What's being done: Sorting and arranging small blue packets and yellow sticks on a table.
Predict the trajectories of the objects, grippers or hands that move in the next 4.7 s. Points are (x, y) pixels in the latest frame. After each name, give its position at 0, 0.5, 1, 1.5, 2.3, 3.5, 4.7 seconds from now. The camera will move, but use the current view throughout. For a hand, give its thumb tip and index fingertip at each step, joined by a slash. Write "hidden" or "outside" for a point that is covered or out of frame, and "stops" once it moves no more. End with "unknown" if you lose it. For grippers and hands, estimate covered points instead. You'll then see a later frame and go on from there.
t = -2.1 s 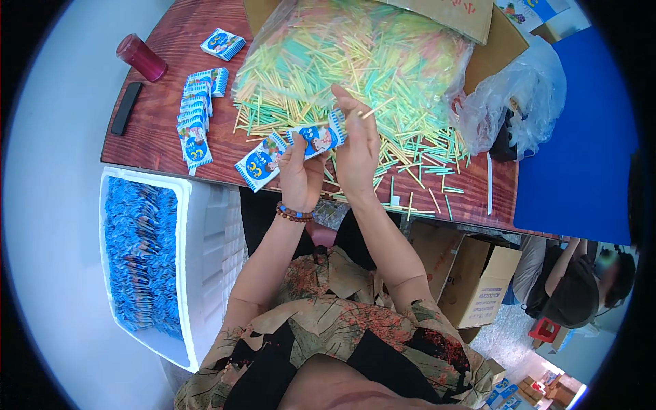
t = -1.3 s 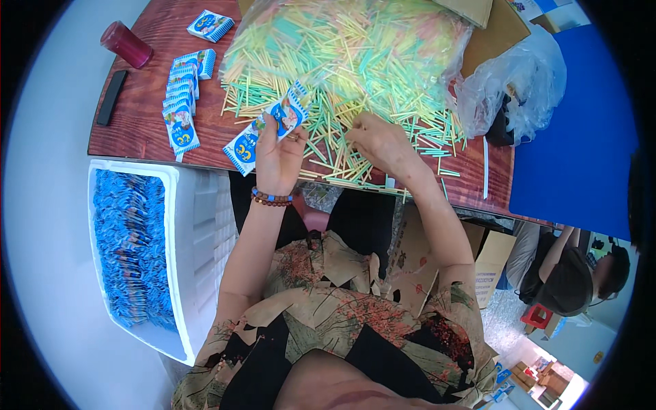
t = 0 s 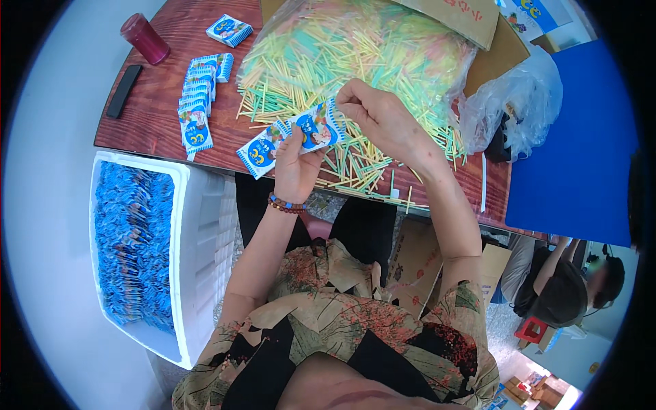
blue candy packet: (317, 126) (295, 115) (303, 104) (305, 112) (189, 136) stops
blue candy packet: (262, 151) (262, 151) (262, 151) (262, 151) (262, 151) (265, 138) (287, 156)
left hand: (294, 126)/(307, 120) (282, 118)/(297, 105) (285, 110)/(302, 97) (293, 117)/(296, 104) (204, 152)/(179, 147) (250, 137)/(244, 129) (259, 147)/(271, 143)
right hand: (344, 108)/(349, 108) (333, 99)/(329, 81) (326, 109)/(329, 98) (320, 94)/(317, 79) (202, 115)/(204, 109) (290, 125)/(289, 119) (298, 185)/(296, 161)

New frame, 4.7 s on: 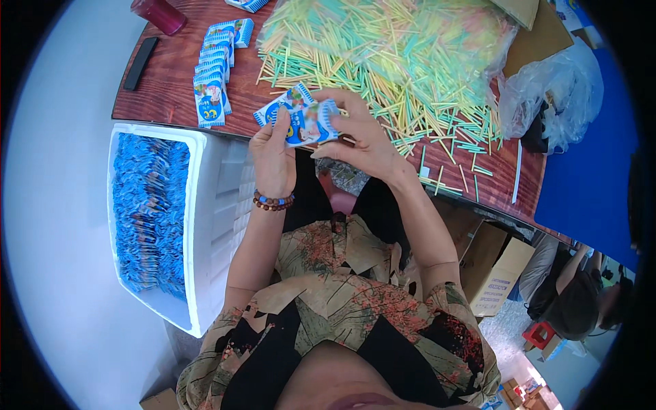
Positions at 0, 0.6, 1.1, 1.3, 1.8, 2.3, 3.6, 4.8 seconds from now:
blue candy packet: (309, 124) (303, 130) (304, 132) (307, 130) (302, 128) (307, 115) (348, 90) (356, 85)
bunch of yellow and green sticks: hidden hidden hidden hidden hidden (393, 74) (427, 72) hidden
left hand: (279, 114)/(292, 110) (273, 120)/(289, 119) (274, 121)/(289, 118) (276, 119)/(291, 116) (272, 120)/(287, 117) (284, 107)/(296, 104) (321, 83)/(336, 89) (330, 80)/(346, 80)
right hand: (319, 156)/(317, 129) (373, 115)/(374, 105) (372, 92)/(383, 84) (373, 94)/(383, 85) (370, 97)/(378, 85) (391, 82)/(391, 80) (436, 60)/(419, 53) (394, 59)/(371, 54)

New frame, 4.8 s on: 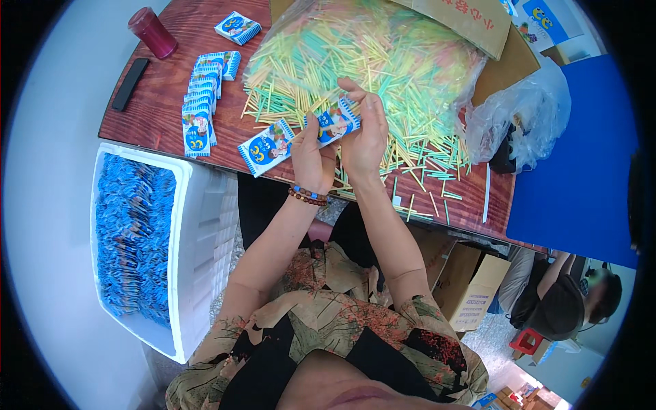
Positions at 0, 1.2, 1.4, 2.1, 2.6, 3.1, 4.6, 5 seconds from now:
blue candy packet: (334, 122) (319, 108) (315, 111) (317, 130) (307, 125) (299, 119) (195, 135) (195, 135)
left hand: (310, 116)/(325, 115) (298, 106)/(320, 109) (293, 108)/(315, 110) (293, 122)/(305, 115) (283, 121)/(299, 114) (281, 123)/(290, 113) (258, 147)/(242, 139) (238, 137)/(236, 130)
right hand: (370, 98)/(349, 93) (337, 146)/(344, 137) (331, 155)/(335, 149) (350, 114)/(358, 109) (339, 104)/(335, 96) (323, 112)/(319, 101) (298, 138)/(296, 131) (301, 130)/(301, 122)

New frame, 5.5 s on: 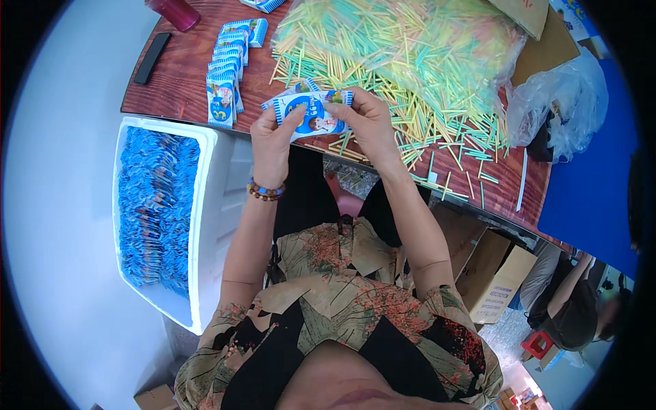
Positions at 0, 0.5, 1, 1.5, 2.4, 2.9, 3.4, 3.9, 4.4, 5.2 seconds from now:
blue candy packet: (313, 113) (319, 127) (326, 131) (327, 132) (322, 127) (323, 127) (324, 124) (397, 66) (357, 66) (363, 86)
bunch of yellow and green sticks: hidden hidden hidden hidden hidden hidden (414, 120) (395, 110) (419, 86) (451, 104)
left hand: (301, 108)/(301, 96) (295, 117)/(301, 113) (295, 116)/(307, 116) (294, 118)/(307, 116) (290, 118)/(300, 113) (294, 118)/(301, 113) (296, 113)/(305, 109) (376, 53)/(384, 54) (334, 61)/(349, 59) (335, 81)/(353, 78)
right hand: (330, 107)/(329, 105) (339, 122)/(338, 124) (334, 157)/(331, 135) (415, 121)/(430, 117) (398, 126)/(414, 119) (399, 127)/(410, 121) (411, 114)/(413, 119) (390, 100)/(388, 108) (408, 83)/(399, 84) (440, 90)/(424, 77)

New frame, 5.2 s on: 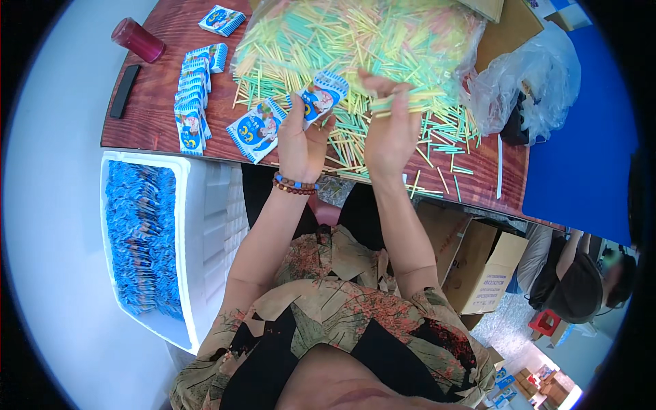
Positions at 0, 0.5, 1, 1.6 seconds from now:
blue candy packet: (318, 98) (330, 111) (317, 105) (289, 93)
bunch of yellow and green sticks: (404, 104) (386, 95) hidden hidden
left hand: (290, 98)/(308, 92) (302, 103)/(325, 101) (297, 100)/(317, 91) (272, 99)/(285, 86)
right hand: (390, 92)/(373, 81) (376, 88)/(362, 83) (351, 85)/(337, 60) (317, 80)/(305, 69)

